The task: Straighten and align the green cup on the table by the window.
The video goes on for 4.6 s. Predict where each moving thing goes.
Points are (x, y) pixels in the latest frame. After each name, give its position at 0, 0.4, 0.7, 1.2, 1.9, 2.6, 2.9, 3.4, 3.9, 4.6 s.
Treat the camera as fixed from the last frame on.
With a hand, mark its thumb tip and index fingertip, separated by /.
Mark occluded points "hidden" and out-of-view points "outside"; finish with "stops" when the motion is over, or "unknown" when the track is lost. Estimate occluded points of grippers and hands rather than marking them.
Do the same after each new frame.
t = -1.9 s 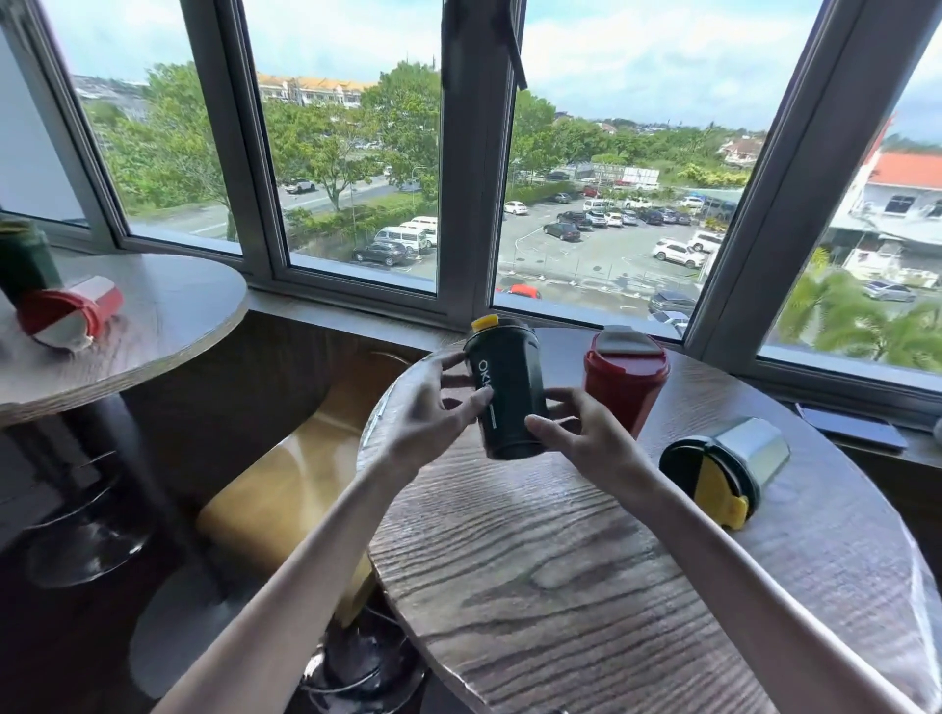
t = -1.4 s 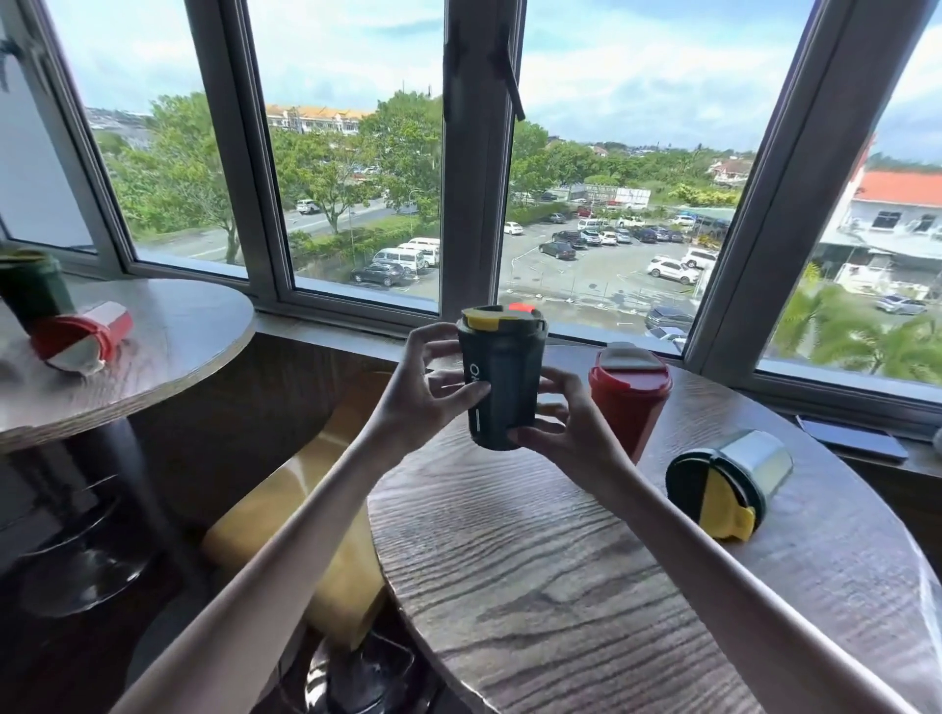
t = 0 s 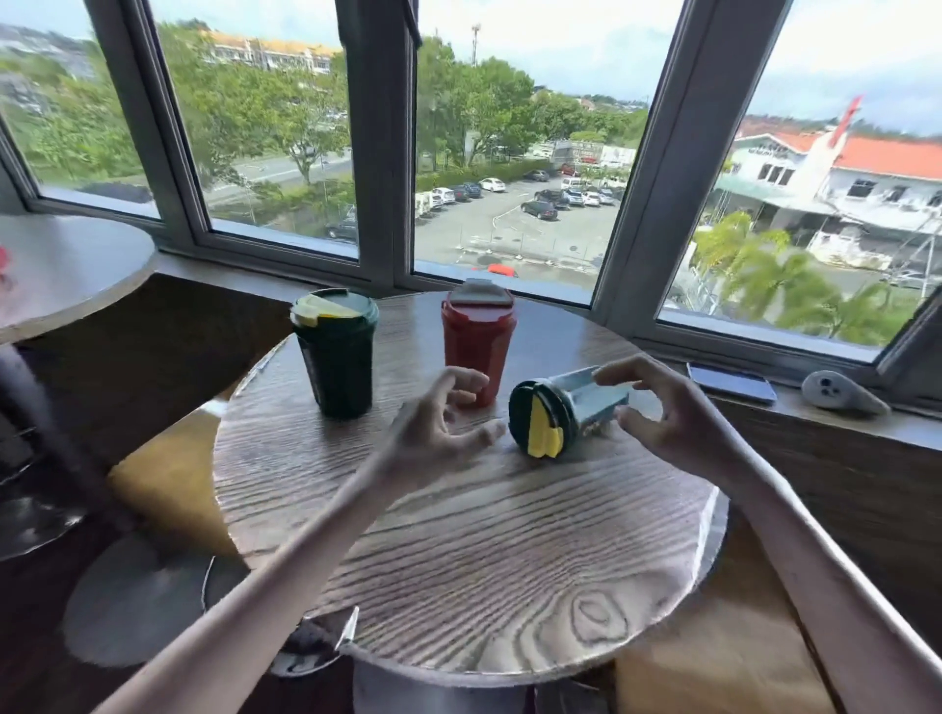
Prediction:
green cup with yellow lid flap: (337, 355) (337, 355) (337, 355) (337, 355) (337, 355) (337, 355) (340, 346) (394, 356) (436, 386) (441, 388)
green cup with yellow lid flap: (567, 411) (573, 406) (578, 389) (613, 368) (635, 390) (636, 384) (636, 389) (599, 371) (536, 394) (528, 394)
left hand: (507, 430)/(491, 385) (580, 451)/(528, 374) (587, 421)/(542, 346) (619, 364)/(571, 320) (628, 403)/(599, 343) (407, 383)/(307, 372) (388, 379)/(311, 345) (427, 396)/(365, 348) (462, 434)/(408, 378) (456, 443)/(410, 381)
right hand: (616, 415)/(594, 382) (610, 431)/(591, 366) (607, 425)/(600, 363) (625, 428)/(632, 379) (632, 446)/(635, 405) (585, 420)/(657, 373) (593, 421)/(667, 373) (567, 415)/(624, 363) (515, 445)/(556, 378) (515, 457)/(550, 390)

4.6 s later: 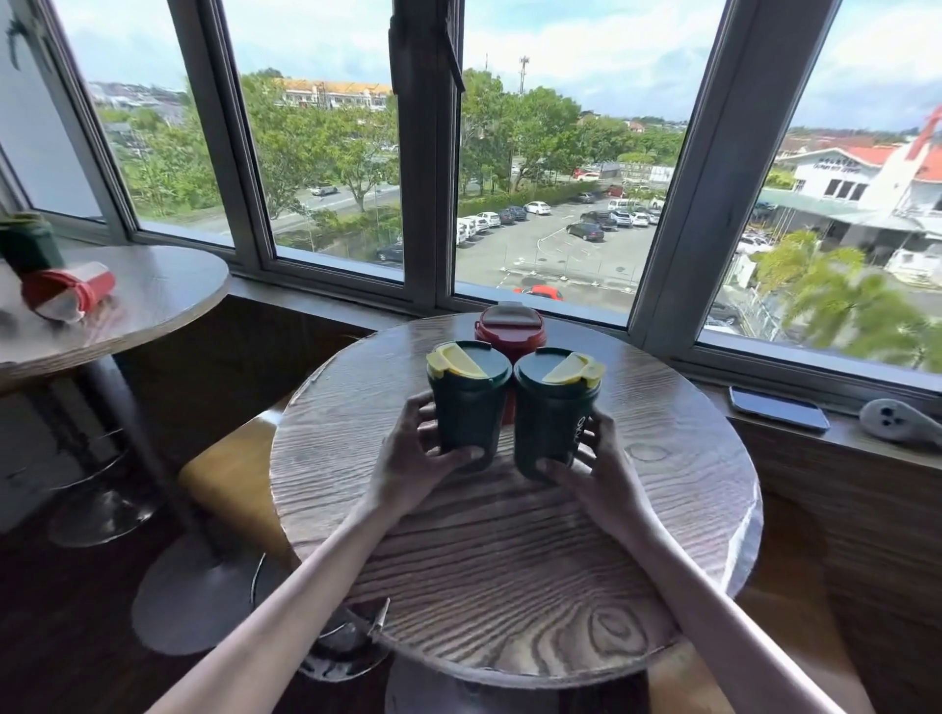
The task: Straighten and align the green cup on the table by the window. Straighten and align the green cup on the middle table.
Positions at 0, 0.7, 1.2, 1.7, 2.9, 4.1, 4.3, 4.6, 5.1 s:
left hand: (482, 455)/(442, 395) (479, 454)/(441, 400) (461, 455)/(428, 413) (448, 495)/(435, 461) unknown
right hand: (539, 471)/(575, 408) (540, 467)/(573, 408) (555, 466)/(595, 420) (548, 501)/(567, 463) unknown

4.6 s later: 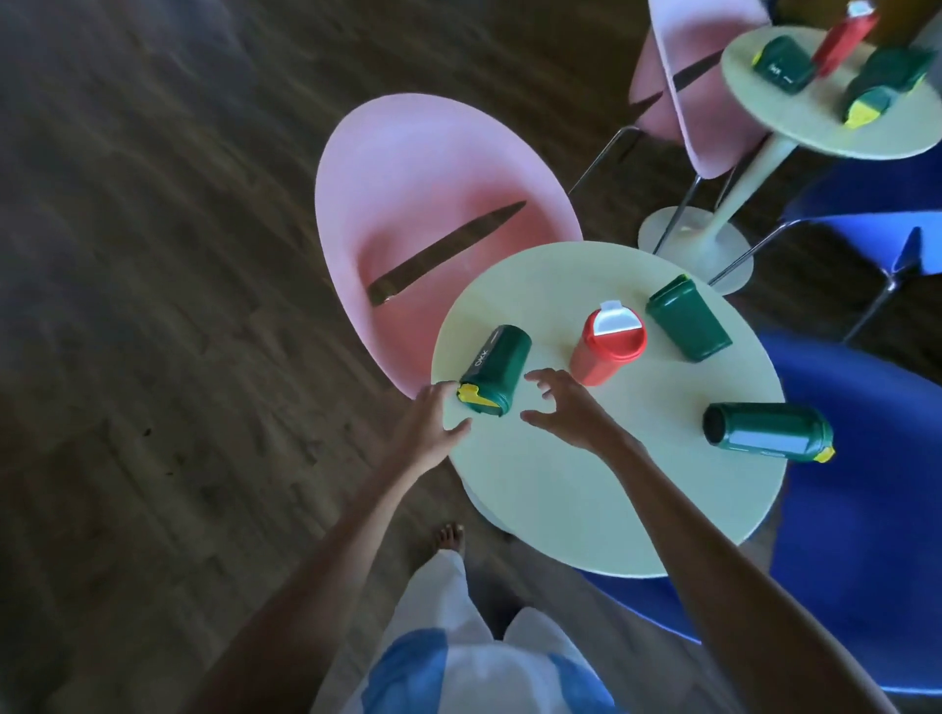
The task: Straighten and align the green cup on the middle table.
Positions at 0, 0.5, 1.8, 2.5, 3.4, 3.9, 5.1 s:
green cup with yellow lid flap: (495, 369) (494, 368) (521, 351) stops
green cup with yellow lid flap: (767, 431) (767, 431) (767, 431) (767, 431) (772, 429) (834, 346) (768, 410)
left hand: (469, 422)/(455, 387) (473, 400)/(467, 369) (510, 348)/(503, 321) (648, 373)/(646, 357) (750, 441)/(747, 402) (812, 376)/(800, 330) (737, 446)/(733, 405)
right hand: (523, 416)/(527, 376) (499, 408)/(501, 365) (539, 356)/(542, 337) (700, 422)/(700, 405) (816, 459)/(803, 400) (899, 363)/(899, 315) (794, 445)/(798, 401)

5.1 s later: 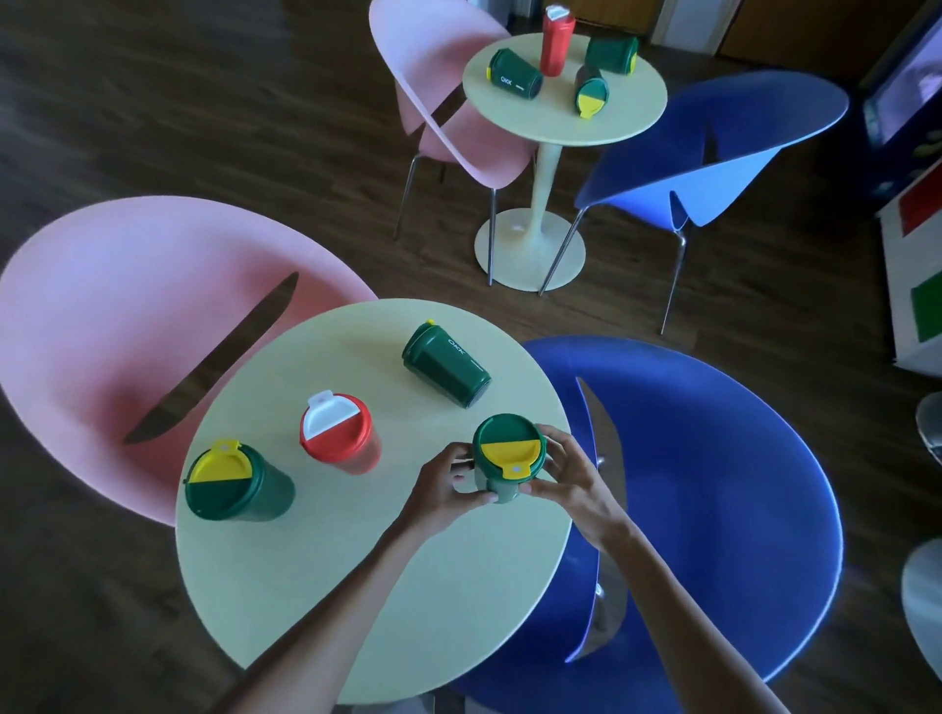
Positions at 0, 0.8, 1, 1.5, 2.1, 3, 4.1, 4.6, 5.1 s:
green cup with yellow lid flap: (237, 483) (237, 483) (237, 483) (237, 483) (237, 483) (237, 483) (238, 486) (296, 514) (299, 517)
green cup with yellow lid flap: (508, 455) (511, 474) (511, 474) (511, 474) (511, 474) (511, 474) (483, 484) (377, 516) (379, 521)
green cup with yellow lid flap: (446, 364) (446, 364) (446, 364) (448, 364) (487, 334) (496, 373) stops
left hand: (495, 500)/(480, 457) (454, 437)/(446, 425) (444, 374)/(440, 385) (436, 363)/(435, 368) (481, 360)/(465, 328) (457, 418)/(455, 401) (252, 521)/(220, 447) (312, 552)/(283, 477) (295, 560)/(278, 471)
right hand: (521, 497)/(529, 438) (544, 445)/(542, 418) (508, 378)/(505, 367) (452, 344)/(451, 351) (506, 360)/(503, 325) (520, 415)/(522, 397) (459, 504)/(505, 443) (359, 555)/(390, 474) (354, 567)/(403, 475)

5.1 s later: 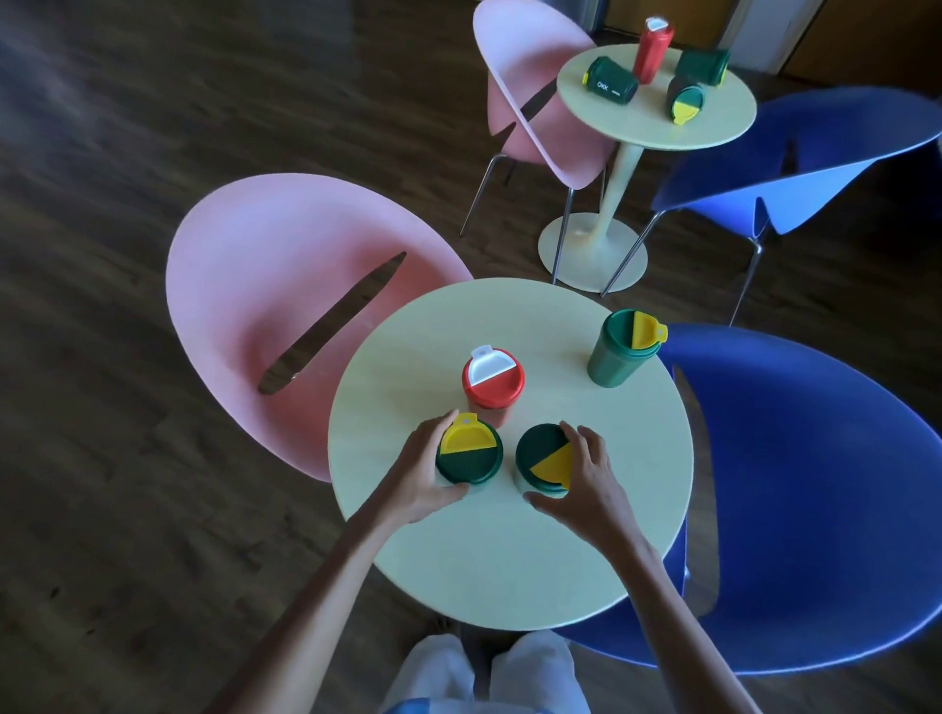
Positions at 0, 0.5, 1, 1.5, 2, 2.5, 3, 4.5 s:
green cup with yellow lid flap: (546, 459) (547, 461) (543, 444) stops
green cup with yellow lid flap: (626, 346) (626, 346) (626, 346) (626, 346) (626, 346) (626, 346) (623, 345) (536, 366)
red cup with white lid flap: (493, 384) (493, 384) (493, 384) (493, 384) (493, 384) (493, 384) (493, 380) (477, 370)
left hand: (472, 486)/(451, 410) (479, 493)/(442, 427) (492, 474)/(448, 420) (493, 470)/(449, 419) (492, 471)/(449, 418) (491, 471)/(449, 418) (497, 393)/(459, 353) (495, 397)/(462, 336)
right hand: (526, 496)/(565, 421) (535, 493)/(574, 424) (530, 477)/(563, 417) (525, 470)/(562, 411) (530, 472)/(562, 412) (528, 472)/(560, 405) (620, 353)/(655, 328) (539, 396)/(534, 329)

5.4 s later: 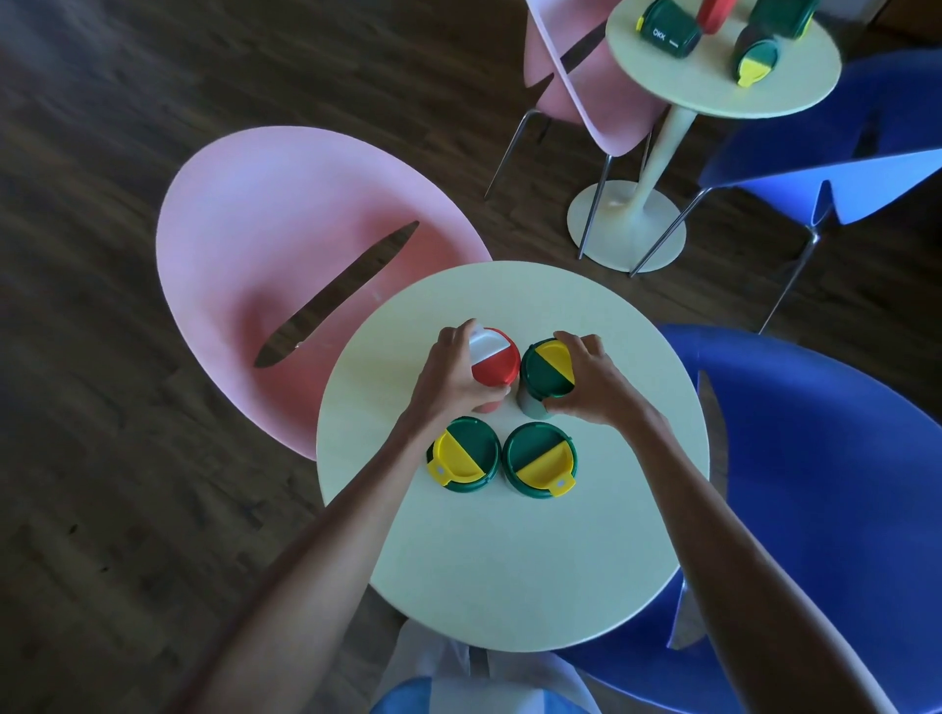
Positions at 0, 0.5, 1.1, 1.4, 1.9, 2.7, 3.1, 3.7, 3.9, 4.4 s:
green cup with yellow lid flap: (464, 453) (464, 453) (461, 455) (471, 439) stops
green cup with yellow lid flap: (539, 459) (539, 459) (541, 461) (550, 444) stops
left hand: (507, 392)/(478, 325) (508, 395)/(465, 317) (482, 498)/(436, 427) (487, 481)/(448, 413) (491, 470)/(451, 406) (506, 386)/(469, 326) (507, 389)/(474, 331) (483, 466)/(448, 402) (490, 466)/(452, 404) (483, 451)/(446, 401)
right hand: (544, 406)/(557, 332) (540, 404)/(569, 326) (518, 500)/(565, 441) (531, 484)/(571, 425) (534, 478)/(574, 419) (547, 395)/(594, 338) (542, 387)/(576, 330) (538, 485)/(576, 425) (542, 478)/(576, 424) (553, 467)/(589, 420)

